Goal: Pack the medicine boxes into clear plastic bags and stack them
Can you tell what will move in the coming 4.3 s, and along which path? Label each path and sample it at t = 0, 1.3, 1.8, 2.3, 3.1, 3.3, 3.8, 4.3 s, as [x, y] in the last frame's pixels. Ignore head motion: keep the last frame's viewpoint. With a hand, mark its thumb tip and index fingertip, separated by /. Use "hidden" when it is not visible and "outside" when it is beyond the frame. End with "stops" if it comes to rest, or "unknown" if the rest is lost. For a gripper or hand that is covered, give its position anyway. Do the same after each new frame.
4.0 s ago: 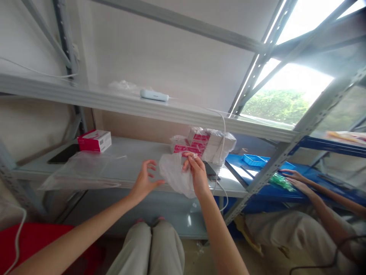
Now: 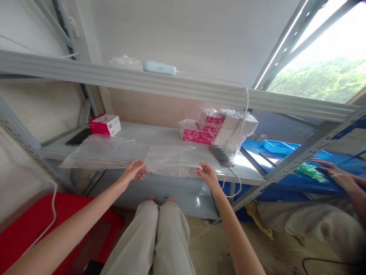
clear plastic bag: [172, 160] [165, 170] [165, 171] [168, 174] [160, 170] [141, 159] [93, 155] [84, 152]
left hand: [148, 163]/[143, 164] [146, 175]/[151, 168] [146, 180]/[150, 180] [147, 183]/[150, 185] [145, 180]/[149, 184] [123, 173]/[129, 176] [77, 170]/[77, 175] [96, 159]/[86, 172]
right hand: [196, 170]/[199, 168] [158, 149]/[159, 149] [156, 148]/[157, 149] [155, 144]/[155, 146] [170, 148]/[172, 149] [154, 136]/[156, 136] [103, 132]/[103, 133] [99, 135]/[100, 136]

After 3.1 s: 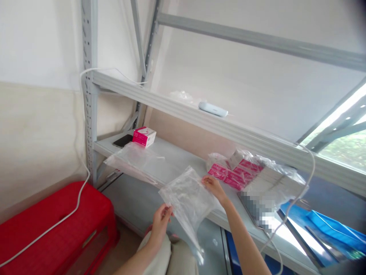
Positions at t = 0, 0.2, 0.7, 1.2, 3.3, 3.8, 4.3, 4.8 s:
clear plastic bag: [188, 201] [176, 183] [133, 162] [127, 158] [138, 156] stops
clear plastic bag: [217, 161] [217, 161] [217, 161] [217, 161] [218, 159] [218, 158] [209, 167] [198, 180]
pink and white medicine box: [219, 167] [219, 167] [219, 167] [219, 167] [221, 166] [221, 165] [210, 174] [195, 185]
left hand: [173, 207]/[172, 212] [160, 192]/[160, 196] [116, 170]/[113, 173] [133, 166]/[120, 173] unknown
right hand: [201, 180]/[202, 181] [190, 163]/[190, 163] [144, 143]/[143, 143] [139, 144]/[138, 144] [226, 158]/[225, 158] [223, 155]/[225, 154] unknown

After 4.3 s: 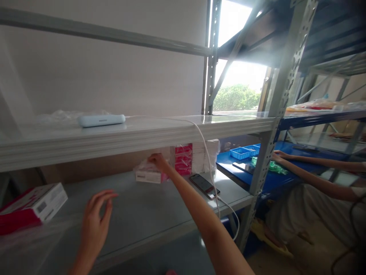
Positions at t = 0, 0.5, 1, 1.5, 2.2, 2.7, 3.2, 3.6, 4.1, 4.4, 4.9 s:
clear plastic bag: [152, 179] [141, 211] [133, 217] [138, 223] [145, 215] [145, 225] stops
pink and white medicine box: [156, 185] [141, 221] [138, 227] [140, 216] [144, 209] [142, 214] [143, 211] [132, 194] [72, 189] [75, 190] [65, 202]
left hand: [112, 199]/[117, 194] [134, 203]/[133, 204] [122, 214]/[121, 202] [116, 241]/[124, 237] [129, 205]/[131, 205] [121, 232]/[132, 216] [140, 216]/[140, 199] [127, 210]/[119, 177] [74, 200]/[68, 180] [61, 204]/[70, 188] [43, 222]/[63, 198]

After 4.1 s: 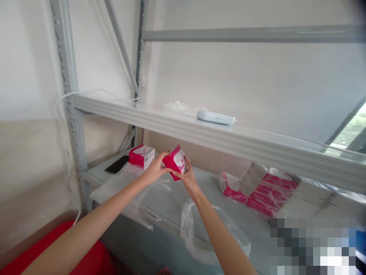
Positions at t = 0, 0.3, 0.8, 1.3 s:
pink and white medicine box: [176, 162] [165, 161] [157, 165] [156, 165]
left hand: [172, 169]/[171, 153] [156, 165]/[161, 157] [145, 169]/[156, 161] [143, 167]/[152, 161]
right hand: [174, 171]/[184, 155] [163, 164]/[167, 156] [157, 169]/[160, 163] [155, 170]/[158, 164]

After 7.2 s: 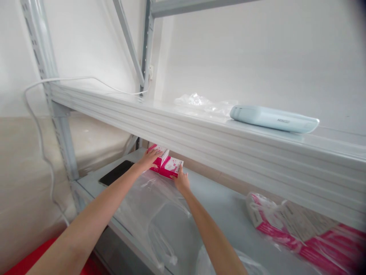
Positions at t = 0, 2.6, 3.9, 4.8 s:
clear plastic bag: [226, 264] [205, 262] outside [205, 241]
pink and white medicine box: [158, 151] [157, 159] stops
left hand: [156, 166]/[162, 154] outside outside [199, 265]/[185, 254]
right hand: [173, 176]/[178, 166] outside unknown

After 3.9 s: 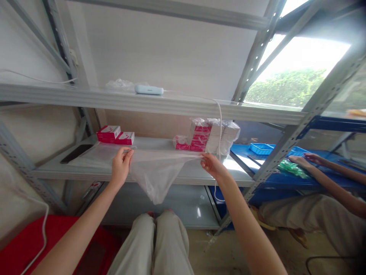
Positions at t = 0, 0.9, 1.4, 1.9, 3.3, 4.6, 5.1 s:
clear plastic bag: [157, 172] [153, 164] [154, 160] [158, 162] [165, 171] [160, 184] [150, 169]
left hand: [134, 151]/[132, 153] [140, 160]/[135, 162] unknown
right hand: [202, 153]/[202, 155] [165, 165]/[166, 160] [156, 166]/[158, 164] [163, 167]/[159, 165] [193, 176]/[193, 176] [157, 163]/[159, 163] [147, 143]/[149, 145]

